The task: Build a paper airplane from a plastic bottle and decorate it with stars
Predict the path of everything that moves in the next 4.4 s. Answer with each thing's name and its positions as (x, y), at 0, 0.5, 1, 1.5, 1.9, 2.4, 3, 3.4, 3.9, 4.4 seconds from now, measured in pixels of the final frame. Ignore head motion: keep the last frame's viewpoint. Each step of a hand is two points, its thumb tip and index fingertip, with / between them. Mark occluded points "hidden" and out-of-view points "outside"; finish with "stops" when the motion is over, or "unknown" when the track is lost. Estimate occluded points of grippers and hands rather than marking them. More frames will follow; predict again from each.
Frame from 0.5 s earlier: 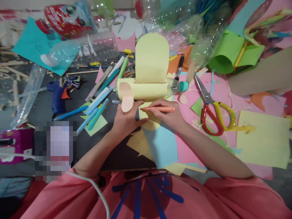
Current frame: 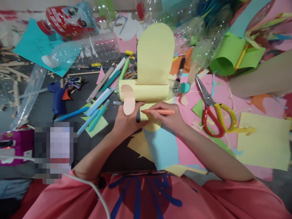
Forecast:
orange marker pen: (159, 112) (162, 112) (166, 111) (173, 108) (176, 107) (179, 103) (181, 114) (179, 116) (175, 122) (170, 128)
right hand: (149, 111)/(147, 114) (153, 111)/(153, 117) (158, 110)/(161, 115) (164, 106)/(170, 113) (168, 105)/(176, 112) (170, 96)/(164, 102) (167, 110)/(169, 113) (167, 112)/(168, 117) (162, 118)/(165, 124) (158, 124)/(159, 130)

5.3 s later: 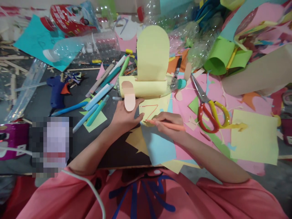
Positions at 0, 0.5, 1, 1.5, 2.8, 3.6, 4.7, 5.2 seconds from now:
orange marker pen: (165, 125) (168, 104) (166, 105) (165, 108) (167, 113) (167, 106) (172, 110) (176, 104)
right hand: (152, 122)/(152, 126) (156, 101)/(154, 103) (156, 102)/(153, 103) (154, 106)/(152, 110) (157, 108)/(156, 116) (159, 103)/(157, 107) (166, 111)/(164, 117) (171, 95)/(164, 107)

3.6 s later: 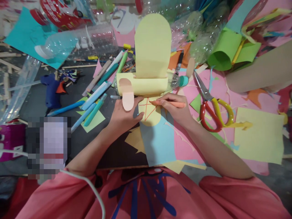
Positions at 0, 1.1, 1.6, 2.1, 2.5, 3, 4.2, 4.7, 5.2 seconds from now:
orange marker pen: (168, 104) (173, 109) (177, 103) (158, 109) (157, 109) (162, 112) (179, 109) (167, 103) (167, 104)
right hand: (158, 102)/(156, 105) (166, 109)/(165, 117) (172, 93)/(164, 105) (149, 109)/(146, 108) (148, 109)/(144, 108) (153, 111)/(150, 115) (169, 106)/(168, 113) (154, 101)/(153, 101) (154, 104)/(152, 105)

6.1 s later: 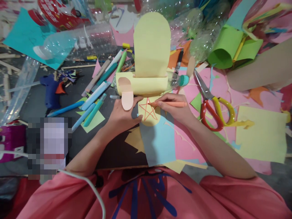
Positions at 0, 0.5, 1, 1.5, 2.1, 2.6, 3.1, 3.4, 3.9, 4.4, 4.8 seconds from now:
orange marker pen: (168, 104) (168, 104) (168, 103) (168, 104) (159, 109) (158, 109) (159, 109) (159, 109) (161, 109) (162, 109) (163, 109)
right hand: (154, 103)/(154, 106) (156, 103)/(155, 106) (155, 102)/(155, 105) (154, 102)/(156, 105) (148, 110)/(146, 108) (147, 111)/(145, 108) (148, 110)/(146, 109) (148, 110)/(146, 109) (149, 110)/(147, 110) (149, 108)/(149, 110) (149, 107)/(150, 110)

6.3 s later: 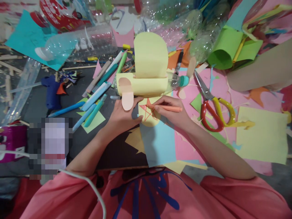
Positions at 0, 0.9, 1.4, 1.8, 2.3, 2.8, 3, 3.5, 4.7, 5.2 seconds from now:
orange marker pen: (165, 108) (170, 117) (166, 117) (166, 122) (167, 117) (167, 119) (166, 120) (168, 117) stops
right hand: (151, 105)/(153, 109) (155, 115)/(155, 114) (153, 117)/(154, 118) (151, 122)/(155, 125) (153, 116)/(153, 117) (153, 117)/(154, 120) (151, 120)/(154, 123) (152, 115)/(155, 118) (154, 117)/(157, 121) (155, 116)/(157, 120)

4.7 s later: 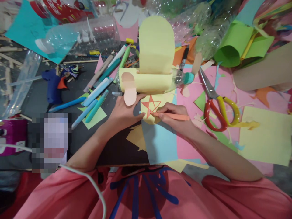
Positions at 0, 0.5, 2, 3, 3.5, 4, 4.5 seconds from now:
orange marker pen: (171, 116) (171, 115) (170, 110) (170, 109) (177, 104) (171, 108) (173, 105)
right hand: (157, 115)/(159, 119) (158, 114)/(160, 118) (155, 108)/(158, 111) (156, 108)/(158, 111) (161, 99)/(165, 104) (157, 105)/(161, 109) (160, 103)/(162, 106)

